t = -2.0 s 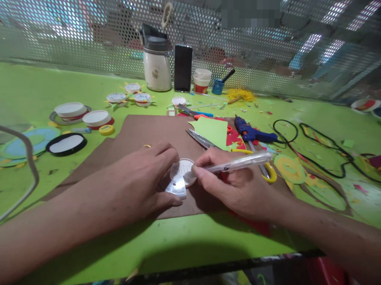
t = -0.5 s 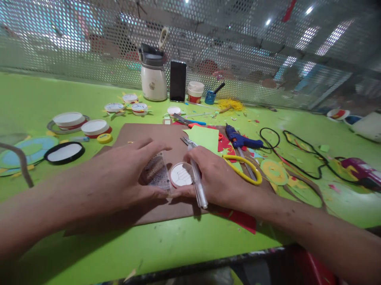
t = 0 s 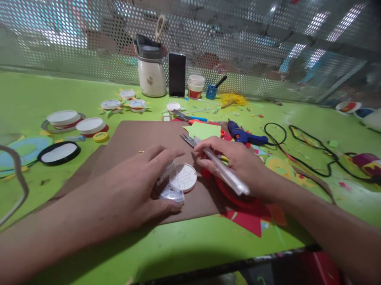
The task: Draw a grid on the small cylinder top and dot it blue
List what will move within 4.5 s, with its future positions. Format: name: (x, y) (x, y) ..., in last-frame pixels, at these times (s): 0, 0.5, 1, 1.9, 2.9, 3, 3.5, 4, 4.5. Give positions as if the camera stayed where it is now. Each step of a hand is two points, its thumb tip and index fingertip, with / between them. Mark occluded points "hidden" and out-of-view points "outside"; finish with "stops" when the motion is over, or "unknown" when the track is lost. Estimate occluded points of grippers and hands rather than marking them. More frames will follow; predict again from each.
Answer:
silver-white pen: (223, 169) (237, 144) (236, 154) (224, 150) (221, 155) (221, 155) (220, 156) stops
left hand: (177, 200)/(176, 170) (182, 199)/(178, 169) (183, 200)/(176, 183) (176, 199)/(182, 178) (174, 200)/(183, 173) (174, 201)/(183, 174) (171, 199)/(182, 177) stops
right hand: (199, 161)/(194, 158) (203, 142)/(201, 151) (203, 153)/(199, 159) (198, 152)/(206, 166) (192, 159)/(201, 168) (191, 158)/(200, 168) (191, 159)/(197, 170) stops

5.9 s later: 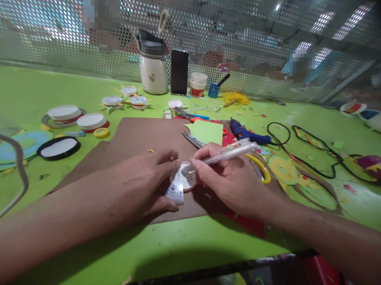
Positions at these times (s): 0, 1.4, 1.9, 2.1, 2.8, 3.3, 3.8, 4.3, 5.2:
silver-white pen: (221, 158) (223, 162) (223, 163) (223, 163) (227, 167) (229, 168) (231, 153) (223, 165) (221, 168)
left hand: (168, 189)/(178, 179) (171, 195)/(181, 179) (170, 195)/(179, 180) (170, 195)/(178, 182) (172, 195)/(177, 183) (169, 196)/(177, 183) (173, 194)/(178, 178) (175, 195)/(184, 170) (177, 196)/(183, 175)
right hand: (190, 162)/(196, 172) (189, 164)/(194, 176) (189, 167)/(195, 179) (188, 167)/(195, 180) (190, 175)/(196, 186) (192, 176)/(198, 188) (200, 152)/(194, 157) (198, 160)/(186, 162) (196, 163)/(185, 163)

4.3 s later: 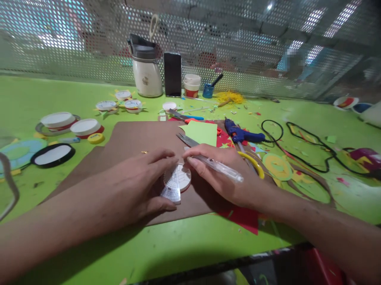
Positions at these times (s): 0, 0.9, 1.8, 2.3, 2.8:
silver-white pen: (215, 165) (214, 168) (213, 169) (212, 169) (227, 156)
left hand: (170, 198)/(179, 172) (172, 198)/(178, 177) (170, 195)/(176, 180) (168, 198)/(172, 183) (170, 198)/(173, 186)
right hand: (191, 162)/(180, 164) (189, 165)/(179, 165) (189, 165)/(180, 164) (189, 165)/(178, 165) (193, 155)/(185, 156)

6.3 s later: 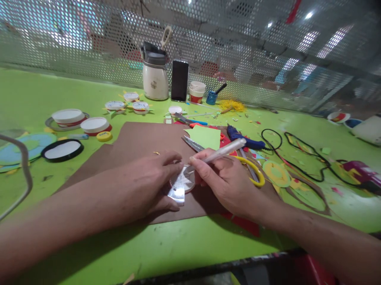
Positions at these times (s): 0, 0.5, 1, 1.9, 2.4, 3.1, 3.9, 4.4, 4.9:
silver-white pen: (217, 155) (218, 155) (218, 157) (218, 159) (221, 162) (236, 150) (216, 174) (216, 173) (239, 142)
right hand: (191, 160)/(195, 176) (190, 161)/(195, 179) (189, 161)/(196, 180) (189, 167)/(197, 188) (190, 171)/(191, 187) (201, 157)/(200, 174) (195, 170)/(187, 165) (195, 168)/(186, 164) (205, 146)/(202, 157)

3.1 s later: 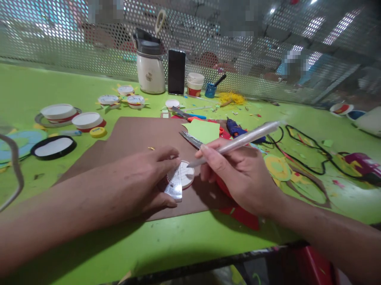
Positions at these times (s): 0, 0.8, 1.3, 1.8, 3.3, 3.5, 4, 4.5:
silver-white pen: (234, 144) (214, 170) (214, 168) (238, 136) (222, 150) (223, 147) (221, 150) (221, 151)
right hand: (197, 152)/(197, 170) (192, 165)/(183, 161) (192, 164)/(182, 160) (202, 140)/(199, 152) (192, 153)/(196, 167) (194, 151)/(199, 164) (193, 154)/(198, 167) (192, 154)/(197, 167)

